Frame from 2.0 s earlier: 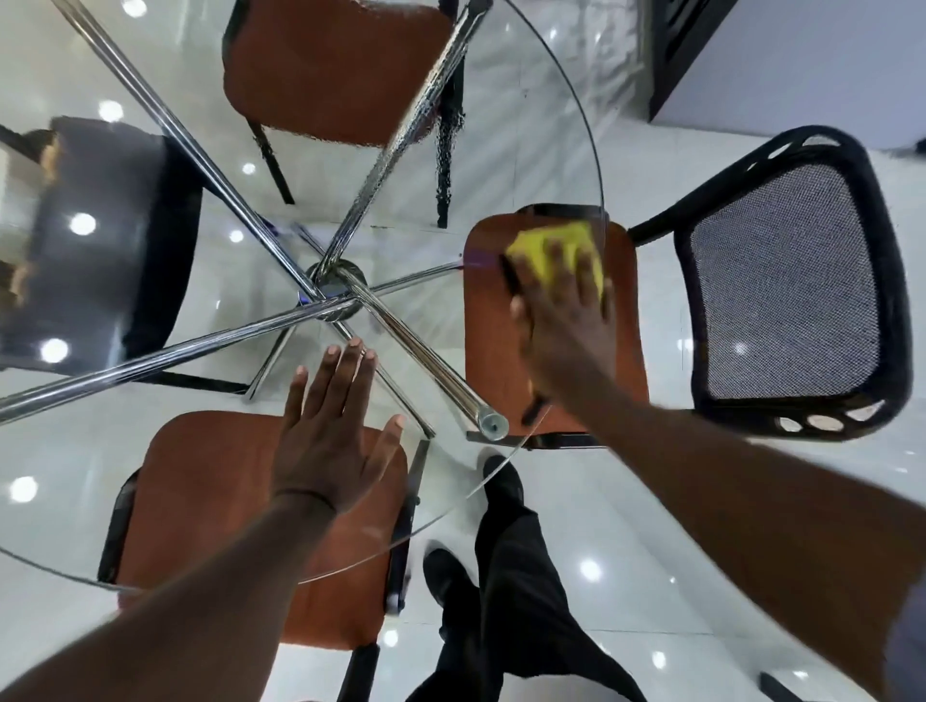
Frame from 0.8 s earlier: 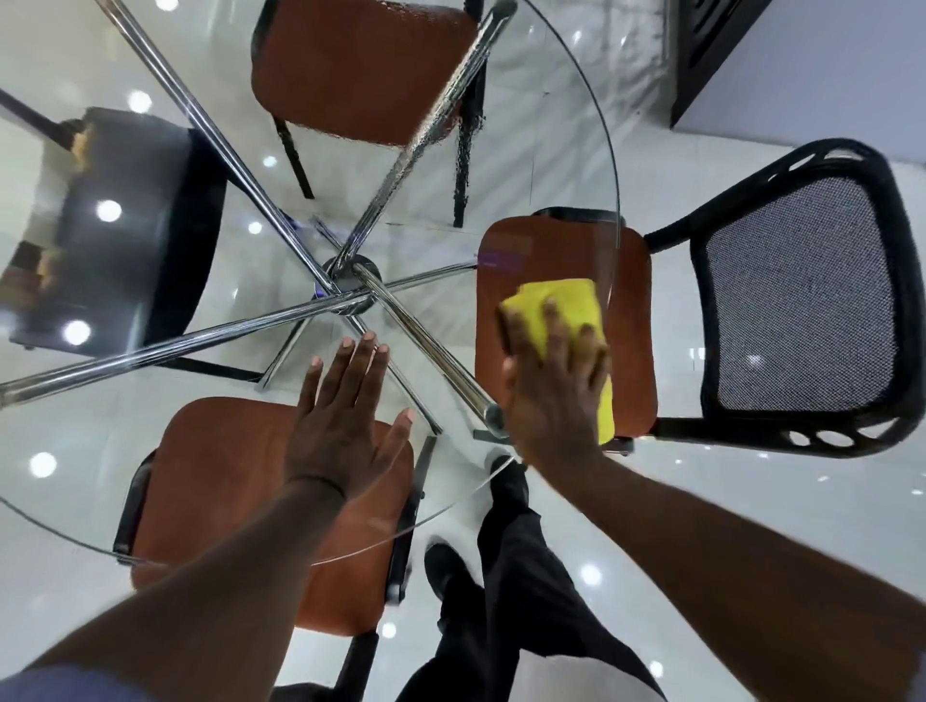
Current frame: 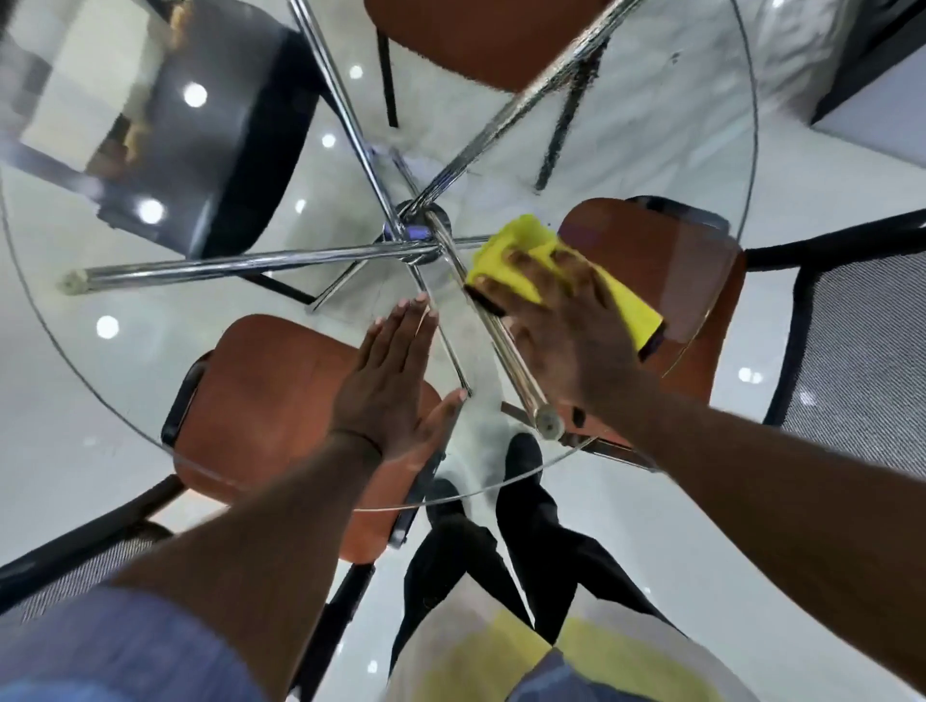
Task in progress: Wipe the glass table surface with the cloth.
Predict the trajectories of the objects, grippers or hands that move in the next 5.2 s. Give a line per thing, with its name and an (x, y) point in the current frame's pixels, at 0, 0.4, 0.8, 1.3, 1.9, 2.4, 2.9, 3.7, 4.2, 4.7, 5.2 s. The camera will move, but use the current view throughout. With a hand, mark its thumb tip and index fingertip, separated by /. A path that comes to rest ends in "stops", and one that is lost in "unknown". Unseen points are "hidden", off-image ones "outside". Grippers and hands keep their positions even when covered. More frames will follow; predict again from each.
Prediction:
yellow cloth with black edge: (564, 287) (557, 292) (418, 433) (491, 499) outside hidden hidden hidden hidden outside outside
left hand: (454, 386)/(423, 313) (446, 392)/(414, 324) (317, 503)/(292, 461) (347, 596)/(341, 549) (502, 591)/(498, 513) unknown
right hand: (517, 315)/(490, 273) (516, 307)/(496, 263) (402, 474)/(355, 457) (513, 523)/(458, 518) (921, 653)/(908, 614) unknown

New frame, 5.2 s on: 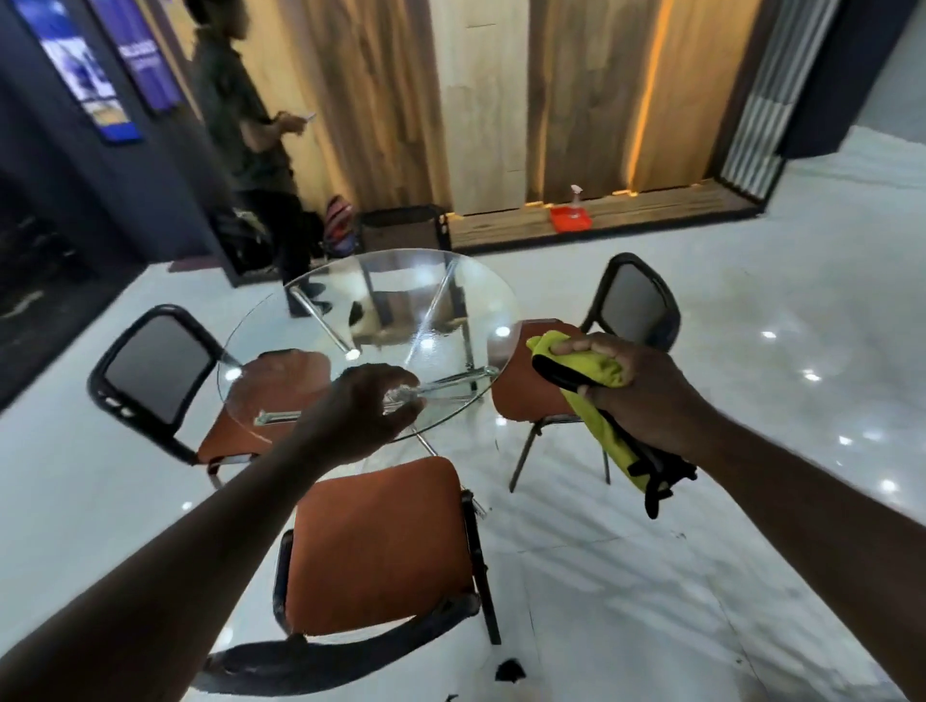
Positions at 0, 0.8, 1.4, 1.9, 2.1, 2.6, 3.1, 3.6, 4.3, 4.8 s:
yellow cloth with black edge: (605, 405) (492, 328) (423, 380) (404, 396) (431, 389) (430, 396) (399, 376) (380, 370) (373, 355) (379, 345)
left hand: (426, 403)/(416, 387) (393, 381)/(391, 376) (404, 440)/(368, 421) (395, 461)/(368, 432) (400, 459)/(370, 431) (391, 455)/(372, 435) (356, 413)/(332, 406) (356, 407)/(332, 404) (352, 407)/(331, 404) (370, 389)/(349, 381)
right hand: (587, 394)/(555, 352) (482, 335)/(460, 316) (432, 389)/(408, 387) (406, 415)/(380, 416) (440, 405)/(416, 407) (433, 414)/(411, 418) (396, 392)/(374, 384) (369, 385)/(349, 378) (362, 368)/(348, 356) (365, 353)/(354, 341)

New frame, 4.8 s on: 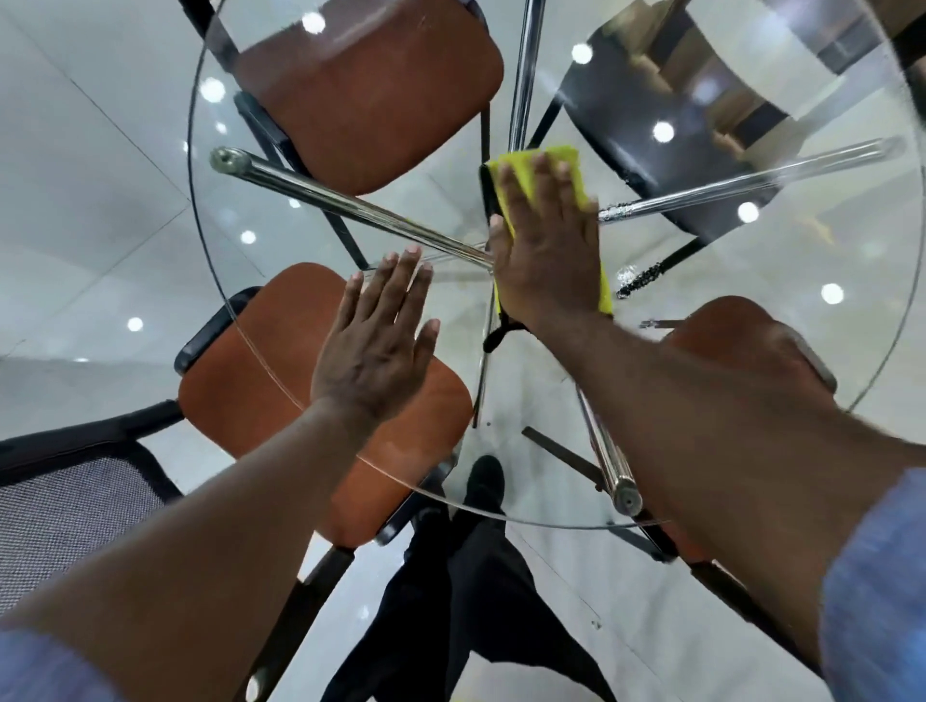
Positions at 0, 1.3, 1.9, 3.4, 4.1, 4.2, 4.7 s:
yellow cloth with black edge: (547, 232) (589, 341) (601, 397) (596, 423) (671, 226) (690, 253) (691, 185)
left hand: (427, 321)/(413, 263) (428, 321)/(417, 265) (432, 318)/(422, 263) (473, 314)/(450, 255) (493, 311)/(483, 247) stops
right hand: (504, 221)/(518, 167) (536, 330)/(547, 272) (561, 411)/(540, 361) (561, 464)/(526, 426) (630, 222)/(639, 173) (657, 225)/(689, 182) (653, 177)/(673, 139)

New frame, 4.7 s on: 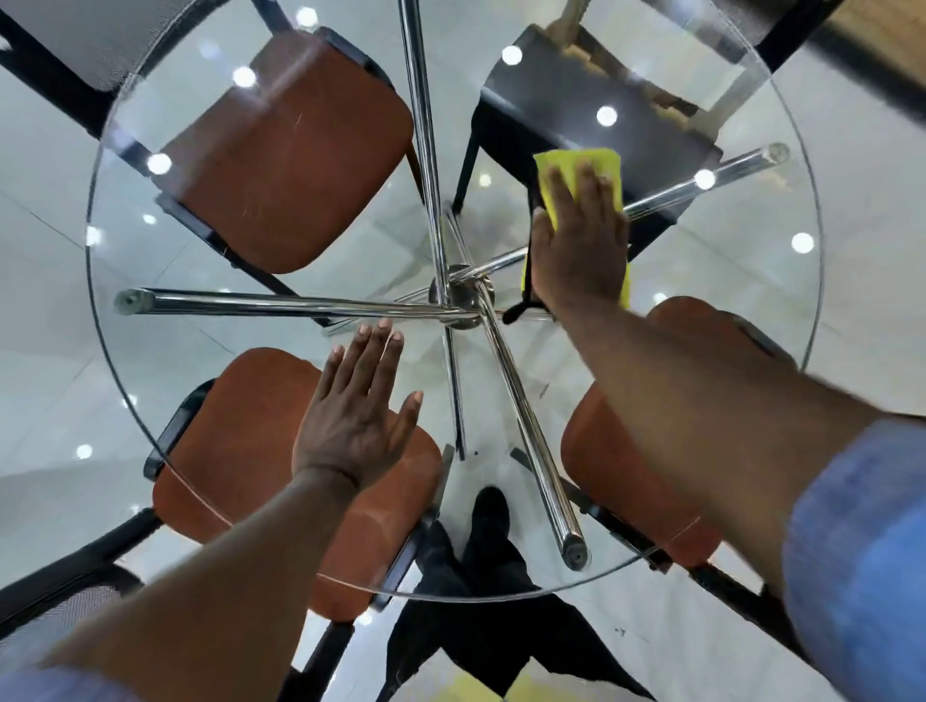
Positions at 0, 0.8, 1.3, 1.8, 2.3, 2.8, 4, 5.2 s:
yellow cloth with black edge: (580, 229) (530, 294) (560, 375) (580, 438) (575, 479) (677, 483) (680, 418) (666, 339)
left hand: (411, 392)/(390, 332) (412, 389)/(392, 327) (412, 389)/(390, 329) (412, 386)/(389, 327) (429, 394)/(398, 329) (505, 435)/(502, 373) stops
right hand: (542, 229)/(556, 187) (518, 317)/(483, 280) (532, 403)/(505, 357) (539, 444)/(531, 391) (528, 486)/(527, 432) (615, 459)/(647, 412) (644, 413)/(632, 368) (647, 335)/(644, 289)

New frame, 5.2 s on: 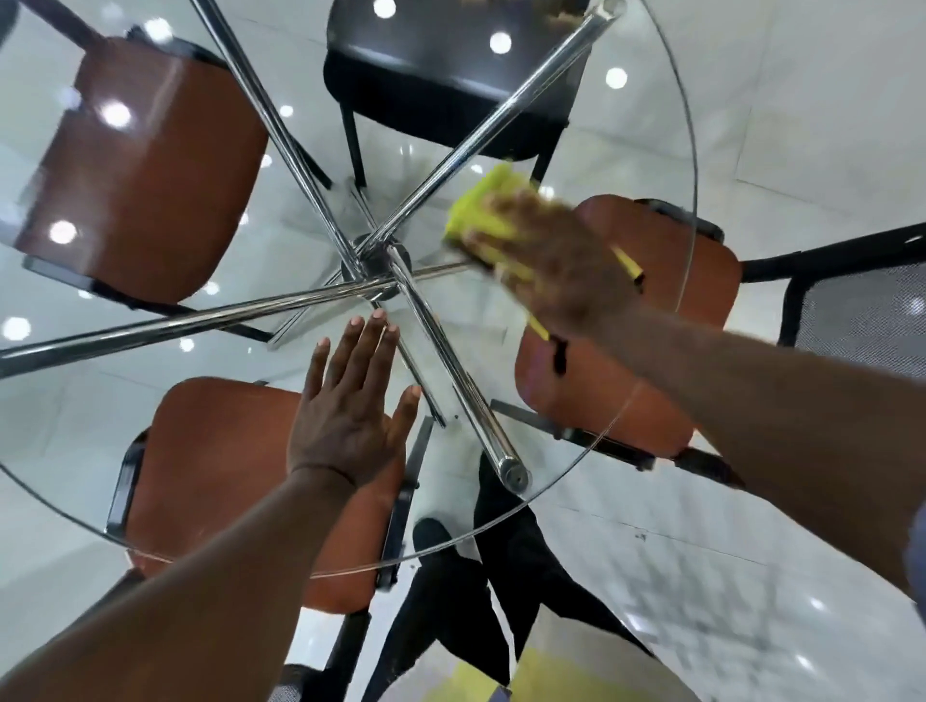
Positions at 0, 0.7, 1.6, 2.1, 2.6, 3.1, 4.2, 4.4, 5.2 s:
yellow cloth with black edge: (532, 243) (475, 437) (426, 448) (492, 229) (579, 43) (593, 92) outside (264, 18) (215, 59)
left hand: (404, 387)/(382, 324) (336, 374)/(305, 326) (255, 482)/(225, 425) (289, 382)/(255, 334) (353, 232)/(311, 181) (354, 226)/(311, 174) (203, 156)/(139, 112) (195, 154)/(130, 112) (199, 149)/(108, 102)
right hand: (513, 246)/(494, 200) (437, 465)/(412, 411) (386, 479)/(355, 426) (451, 238)/(433, 188) (518, 44)/outside (549, 108)/(531, 65) outside (254, 70)/(216, 27) (211, 98)/(161, 58)

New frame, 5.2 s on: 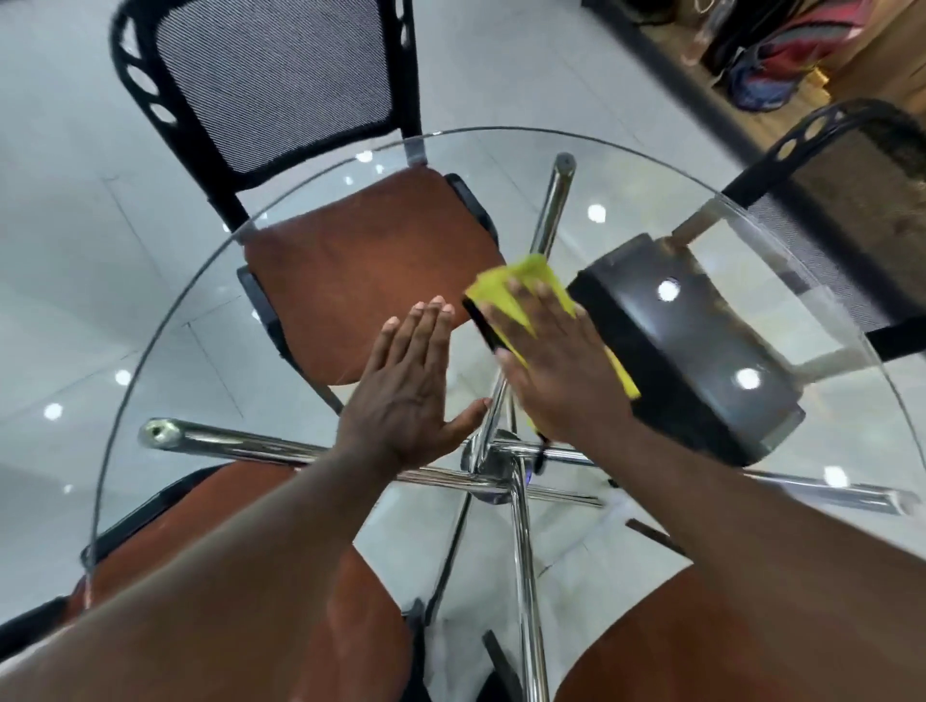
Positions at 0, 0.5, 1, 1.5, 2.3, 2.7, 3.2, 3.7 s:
yellow cloth with black edge: (547, 336) (382, 216) (468, 324) (254, 510) outside (575, 659) outside outside
left hand: (480, 393)/(440, 310) (297, 450)/(253, 367) (252, 543)/(199, 455) outside/(101, 619) outside outside outside outside
right hand: (518, 356)/(504, 305) (336, 222)/(328, 176) (406, 311)/(405, 266) (225, 564)/(176, 520) outside (520, 667)/(519, 592) outside outside

